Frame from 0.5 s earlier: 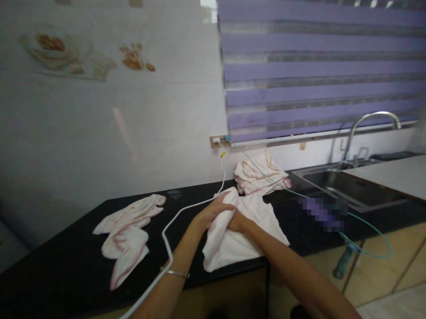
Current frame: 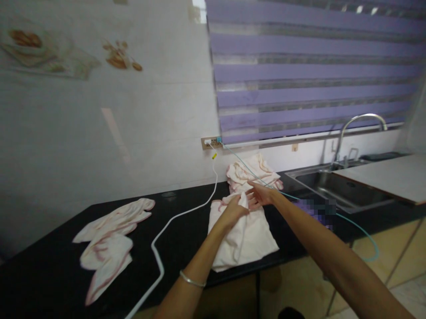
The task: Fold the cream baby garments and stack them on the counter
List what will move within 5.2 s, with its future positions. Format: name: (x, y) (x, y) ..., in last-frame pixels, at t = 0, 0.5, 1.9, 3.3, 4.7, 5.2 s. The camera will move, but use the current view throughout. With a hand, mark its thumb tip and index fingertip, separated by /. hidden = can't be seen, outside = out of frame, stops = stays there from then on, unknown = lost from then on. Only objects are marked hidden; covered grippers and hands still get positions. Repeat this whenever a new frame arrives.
cream baby garment with pink trim: (242, 230) (244, 232) (241, 238) (237, 248) (213, 268) (219, 271)
left hand: (251, 213)/(251, 196) (249, 225)/(252, 220) (246, 259)/(242, 238) (188, 260)/(213, 234) (180, 290)/(186, 265) (197, 233)/(201, 234)
right hand: (243, 188)/(244, 197) (245, 199)/(244, 196) (244, 218)/(240, 206) outside/(228, 250) (233, 282)/(223, 276) (235, 224)/(235, 230)

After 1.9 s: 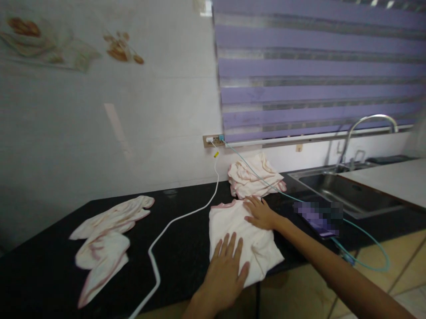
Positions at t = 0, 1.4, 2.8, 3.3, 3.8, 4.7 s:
cream baby garment with pink trim: (242, 241) (238, 252) (213, 275) (218, 276) (222, 270) (216, 251)
left hand: (248, 264)/(244, 241) (186, 263)/(214, 237) (177, 296)/(184, 269) (196, 235)/(201, 236) (186, 236)/(199, 228) (196, 212)/(197, 213)
right hand: (246, 221)/(242, 207) outside/(229, 255) (235, 295)/(224, 287) (236, 227)/(237, 233) (240, 223)/(238, 227) (230, 208)/(229, 212)

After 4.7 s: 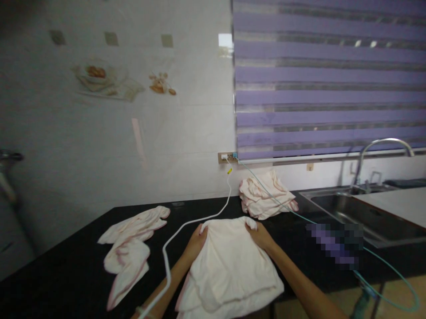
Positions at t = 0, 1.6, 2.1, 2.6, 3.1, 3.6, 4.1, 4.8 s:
cream baby garment with pink trim: (230, 266) (239, 197) (263, 181) (262, 187) (264, 187) (257, 186) stops
left hand: (212, 225)/(212, 226) (226, 179)/(229, 183) (246, 171)/(245, 170) (248, 177)/(247, 177) (230, 197)/(229, 195) (213, 224)/(216, 221) (217, 227)/(220, 226) (221, 228)/(222, 227)

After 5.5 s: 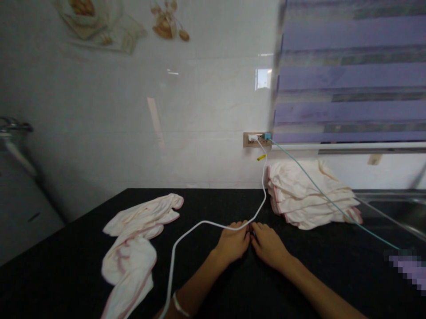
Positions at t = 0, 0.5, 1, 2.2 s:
cream baby garment with pink trim: (135, 244) (135, 244) (136, 244) (194, 257)
left hand: (247, 233)/(248, 232) (230, 217)/(228, 222) (184, 212)/(174, 211) (255, 239)/(257, 240)

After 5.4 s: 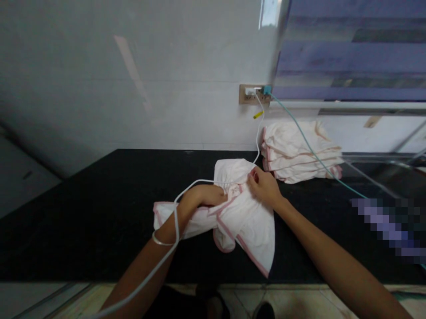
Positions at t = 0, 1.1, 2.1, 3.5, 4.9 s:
cream baby garment with pink trim: (230, 208) (238, 203) (240, 222) (234, 214) (240, 218)
right hand: (250, 176)/(252, 177) (268, 162)/(267, 166) (250, 176)/(249, 174) (263, 169)/(267, 171) (274, 163)/(271, 161)

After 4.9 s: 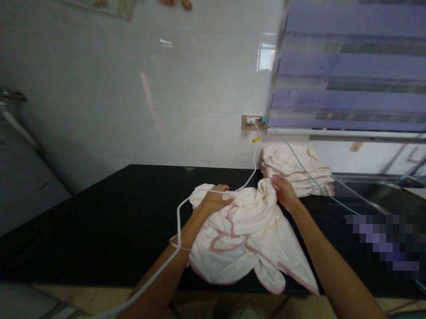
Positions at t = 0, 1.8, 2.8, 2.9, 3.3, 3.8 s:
cream baby garment with pink trim: (243, 232) (236, 231) (233, 241) (233, 244) stops
left hand: (233, 199)/(229, 194) (203, 181)/(201, 185) unknown
right hand: (273, 180)/(271, 178) (245, 215)/(251, 194) (252, 200)/(253, 193) (255, 199)/(256, 192) (255, 200)/(261, 196) (267, 197)/(266, 192)

